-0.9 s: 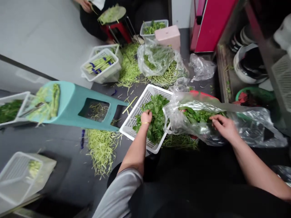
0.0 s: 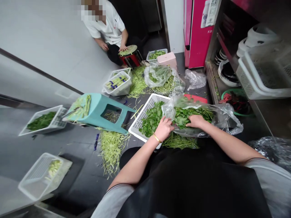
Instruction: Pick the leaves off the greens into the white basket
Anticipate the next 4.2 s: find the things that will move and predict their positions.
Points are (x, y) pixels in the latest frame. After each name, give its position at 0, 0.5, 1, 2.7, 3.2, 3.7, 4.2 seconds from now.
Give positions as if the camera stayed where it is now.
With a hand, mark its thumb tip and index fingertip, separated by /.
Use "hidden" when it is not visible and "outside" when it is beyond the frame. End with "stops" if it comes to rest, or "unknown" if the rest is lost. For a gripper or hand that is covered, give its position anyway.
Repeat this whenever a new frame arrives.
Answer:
clear plastic bag of greens: (198, 117) (194, 116) (194, 119) (197, 116) (199, 118) (184, 118) (184, 118)
bunch of leafy greens: hidden hidden hidden (187, 114) (179, 116) (143, 126) (133, 126)
left hand: (173, 129)/(173, 131) (180, 131)/(180, 127) (184, 140)/(184, 139) (168, 124)/(171, 121) (179, 128)/(178, 119) (144, 125)/(148, 127) (134, 126)/(134, 130)
right hand: (189, 122)/(191, 120) (192, 102)/(193, 103) (195, 125)/(196, 124) (205, 109)/(208, 109) (190, 96)/(188, 96) (146, 117)/(151, 117) (142, 93)/(146, 94)

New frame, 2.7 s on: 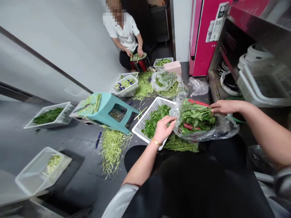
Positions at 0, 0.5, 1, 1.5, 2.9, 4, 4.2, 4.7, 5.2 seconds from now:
clear plastic bag of greens: (200, 119) (203, 120) (191, 119) stops
bunch of leafy greens: (193, 114) (186, 115) (152, 124) (142, 124) (141, 119) (144, 120) (144, 120) (147, 124) (146, 128)
left hand: (177, 122)/(179, 119) (186, 125)/(185, 118) (153, 123)/(156, 125) (142, 124)/(142, 127) (141, 120)/(143, 125) (147, 121)/(148, 123) (146, 119)/(148, 119) (136, 115)/(139, 114) (140, 116)/(140, 119)
right hand: (209, 112)/(211, 112) (197, 98)/(195, 99) (156, 115)/(160, 116) (152, 95)/(155, 96) (147, 98)/(151, 101) (140, 119)/(142, 121) (139, 113)/(143, 115) (138, 116)/(145, 117) (144, 119)/(147, 120)

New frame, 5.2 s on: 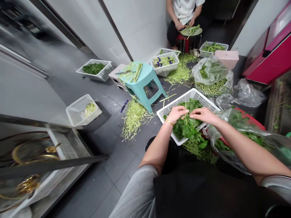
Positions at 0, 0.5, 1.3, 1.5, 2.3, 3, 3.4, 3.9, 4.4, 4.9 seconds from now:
bunch of leafy greens: (189, 126) (191, 125) (188, 119) (188, 119) (178, 108) (186, 114) (183, 114) (178, 117) (184, 117) (181, 115)
left hand: (190, 111)/(185, 113) (192, 113)/(189, 113) (189, 108)/(185, 110) (187, 106)/(184, 108) (175, 100)/(173, 100) (185, 104)/(183, 108) (179, 99)/(177, 104) (179, 100)/(177, 104) (181, 101)/(180, 105) (177, 99)/(177, 103)
right hand: (191, 116)/(191, 116) (192, 117)/(192, 119) (189, 114)/(191, 116) (185, 116)/(188, 120) (193, 101)/(191, 99) (190, 113)/(191, 117) (196, 117)/(197, 122) (189, 128)/(195, 133) (189, 123)/(194, 126) (186, 117)/(186, 118)

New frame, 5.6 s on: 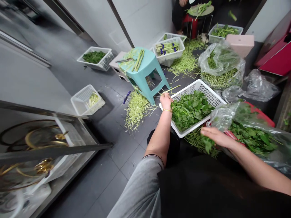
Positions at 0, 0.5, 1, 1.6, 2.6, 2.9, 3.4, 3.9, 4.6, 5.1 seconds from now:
clear plastic bag of greens: (248, 133) (248, 133) (248, 133) (248, 133) (248, 133) (248, 133) (254, 140) (249, 136) (255, 138) (254, 138)
bunch of leafy greens: (176, 110) (181, 108) (175, 107) (179, 105) (178, 104) (177, 105) hidden hidden hidden hidden
left hand: (166, 90)/(168, 94) (167, 88)/(171, 93) (163, 89)/(166, 93) (164, 88)/(167, 94) (164, 89)/(166, 92) (159, 87)/(162, 91) (205, 155)/(205, 156) (242, 126)/(246, 113) (262, 134)/(262, 128) (257, 130)/(245, 128)
right hand: (200, 130)/(205, 135) (184, 114)/(184, 110) (192, 120)/(196, 124) (183, 107)/(184, 105) (183, 107)/(187, 114) (190, 110)/(192, 108) (262, 141)/(262, 144) (257, 134)/(254, 130) (265, 136)/(261, 134) outside

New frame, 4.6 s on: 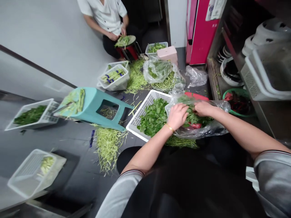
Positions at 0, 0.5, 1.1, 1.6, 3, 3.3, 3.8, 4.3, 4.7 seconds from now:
bunch of leafy greens: (191, 114) (183, 114) (161, 117) (132, 119) (140, 126) (142, 123) (143, 125) (140, 126) (138, 124)
left hand: (188, 113)/(188, 108) (179, 113)/(176, 115) (156, 124)/(152, 128) (122, 121)/(124, 126) (131, 119)/(133, 120) (136, 117)/(138, 118) (137, 119)/(138, 122) (135, 118)/(136, 119) (132, 116)/(132, 120)
right hand: (197, 112)/(196, 111) (206, 103)/(206, 101) (167, 114)/(169, 115) unknown

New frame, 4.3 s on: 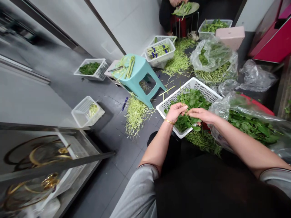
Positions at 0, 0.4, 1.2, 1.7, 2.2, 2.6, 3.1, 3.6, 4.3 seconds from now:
clear plastic bag of greens: (248, 125) (248, 125) (248, 125) (248, 125) (248, 125) (250, 130) (250, 127) (251, 129) (261, 133)
bunch of leafy greens: (189, 117) (186, 114) (182, 113) (180, 106) (163, 106) hidden hidden hidden hidden
large bunch of leafy greens: hidden hidden hidden hidden hidden hidden (266, 125) (268, 121) outside
left hand: (189, 107)/(186, 108) (183, 104)/(180, 107) (182, 101)/(178, 105) (168, 95)/(167, 101) (159, 96)/(159, 100) (193, 141)/(192, 143) (246, 112)/(244, 98) (251, 88)/(248, 92) (260, 104)/(261, 91)
right hand: (190, 113)/(190, 116) (188, 114)/(192, 118) (182, 115)/(187, 117) (191, 105)/(191, 103) (195, 96)/(195, 100) (248, 110)/(242, 110) (288, 112)/(289, 102) (285, 124)/(290, 127) outside

